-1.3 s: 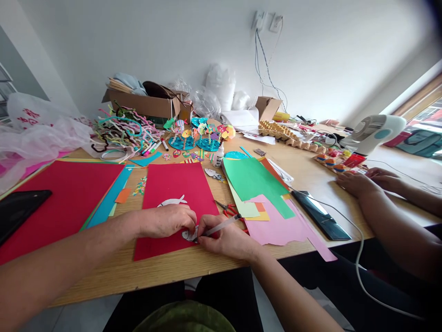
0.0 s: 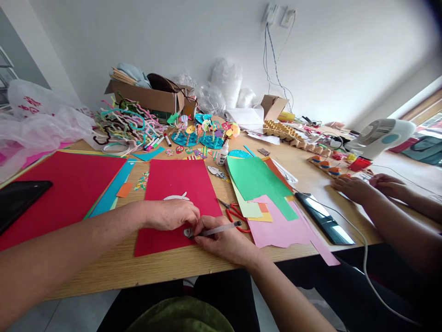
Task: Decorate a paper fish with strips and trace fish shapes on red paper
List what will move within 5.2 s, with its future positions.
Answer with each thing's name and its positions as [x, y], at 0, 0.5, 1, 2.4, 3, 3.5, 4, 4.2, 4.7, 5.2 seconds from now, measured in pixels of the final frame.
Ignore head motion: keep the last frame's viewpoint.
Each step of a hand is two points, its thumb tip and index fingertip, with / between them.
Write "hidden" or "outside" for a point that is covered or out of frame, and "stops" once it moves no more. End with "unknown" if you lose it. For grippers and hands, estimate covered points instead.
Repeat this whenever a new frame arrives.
clear pen with black tip: [215, 231] [213, 233] [211, 236] [224, 237] stops
white paper fish template with drawn scales: [189, 232] [187, 231] [186, 232] [195, 234] [196, 234] [200, 234] stops
left hand: [192, 223]/[193, 242] [190, 222]/[190, 240] [190, 221]/[187, 238] [193, 229]/[193, 239] [194, 231]/[194, 239] stops
right hand: [198, 239]/[195, 241] [194, 237]/[191, 239] [191, 236]/[187, 237] [205, 242]/[203, 246] [204, 243]/[201, 245] [207, 244]/[205, 246] [211, 245]/[209, 246] [212, 244]/[208, 245] [212, 242]/[209, 243] [209, 242]/[208, 243]

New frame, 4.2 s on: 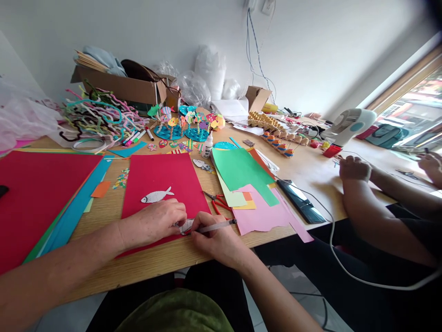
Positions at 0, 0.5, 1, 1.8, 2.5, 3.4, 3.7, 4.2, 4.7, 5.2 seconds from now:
clear pen with black tip: [211, 227] [212, 225] [210, 227] [210, 226] [211, 225] [212, 228] [214, 225] [217, 221] [217, 218] [221, 218]
left hand: [180, 229]/[179, 230] [180, 228]/[178, 230] [181, 228]/[179, 230] [181, 227]/[180, 230] [180, 227]/[179, 230] [181, 226]/[183, 231] [180, 226]/[182, 232] [181, 225]/[182, 235] [181, 226]/[189, 232] [180, 227]/[191, 231]
right hand: [197, 236]/[193, 237] [197, 234]/[194, 236] [194, 234]/[192, 236] [194, 235]/[192, 236] [196, 233]/[193, 235] [194, 235]/[192, 237] [198, 232]/[194, 233] [201, 227]/[200, 229] [202, 224]/[201, 226] [203, 225]/[202, 226]

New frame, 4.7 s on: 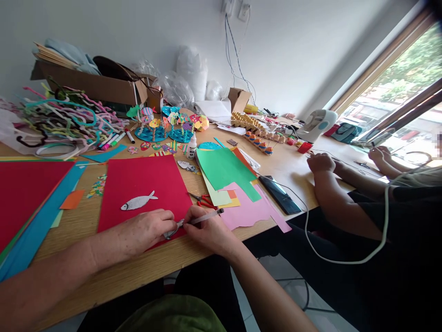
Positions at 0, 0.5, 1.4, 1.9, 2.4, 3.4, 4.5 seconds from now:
clear pen with black tip: [202, 219] [206, 219] [204, 221] [208, 222] [210, 220] [206, 220] [210, 222]

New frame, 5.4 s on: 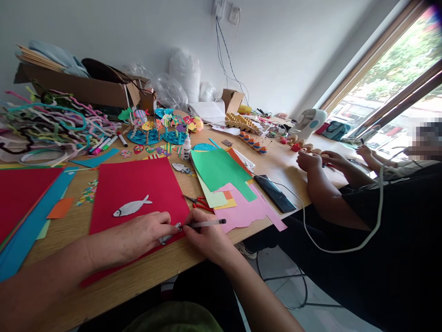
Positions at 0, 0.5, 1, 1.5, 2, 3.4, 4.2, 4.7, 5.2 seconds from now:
clear pen with black tip: [204, 224] [204, 223] [203, 222] [200, 222] [205, 218] [197, 218] [193, 217] [196, 227] [194, 216]
left hand: [158, 235]/[179, 237] [159, 234]/[178, 237] [158, 235]/[177, 237] [159, 234]/[172, 240] [161, 234]/[178, 236] [161, 237]/[174, 238] [156, 238]/[175, 236] [149, 245]/[173, 234] [145, 255]/[171, 237]
right hand: [186, 228]/[186, 231] [188, 226]/[187, 229] [188, 224]/[188, 228] [185, 224]/[184, 227] [187, 222]/[186, 223] [183, 225]/[183, 226] [177, 223]/[176, 225] [176, 222]/[175, 224] [180, 224]/[179, 226]

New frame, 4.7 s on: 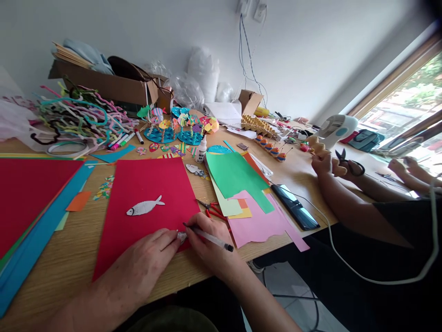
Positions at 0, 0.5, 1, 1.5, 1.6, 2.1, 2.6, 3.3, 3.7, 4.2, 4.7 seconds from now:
clear pen with black tip: [209, 237] [208, 225] [206, 225] [202, 224] [202, 224] [202, 223] [203, 224] [201, 224] [197, 221] stops
white paper fish template with drawn scales: [181, 237] [181, 237] [181, 237] [179, 237] [179, 237] [179, 237] [180, 237] [179, 238] [176, 238] [173, 239] [167, 240]
left hand: [159, 250]/[184, 240] [155, 259]/[181, 242] [156, 259]/[181, 243] [158, 257]/[181, 241] [157, 258]/[181, 241] [155, 257]/[181, 240] [154, 259]/[180, 242] [155, 259]/[181, 243] [159, 257]/[181, 246] [153, 260]/[178, 245] [156, 263]/[177, 250]
right hand: [189, 228]/[187, 230] [192, 231]/[192, 234] [190, 231]/[189, 234] [185, 232]/[184, 236] [186, 232]/[185, 235] [185, 232]/[185, 235] [186, 231]/[185, 234] [184, 231]/[183, 234] [179, 232]/[179, 234] stops

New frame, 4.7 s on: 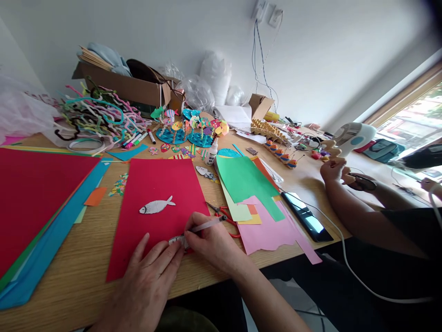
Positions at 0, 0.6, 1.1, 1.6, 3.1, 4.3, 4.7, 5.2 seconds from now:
clear pen with black tip: [206, 225] [194, 225] [188, 223] [208, 221] [198, 242] stops
white paper fish template with drawn scales: [178, 241] [172, 242] [176, 243] [180, 243] [170, 245] stops
left hand: [166, 263]/[186, 251] [171, 262]/[187, 256] [174, 261]/[188, 257] [175, 263]/[187, 249] [168, 229]/[173, 245] [170, 233]/[174, 245] [166, 231]/[172, 245] [166, 232]/[173, 246]
right hand: [190, 235]/[187, 237] [180, 238]/[177, 240] [175, 243]/[173, 244] [183, 229]/[182, 232] [176, 244]/[174, 248] [178, 248]/[174, 250] [175, 245]/[173, 249] [177, 248]/[172, 251]

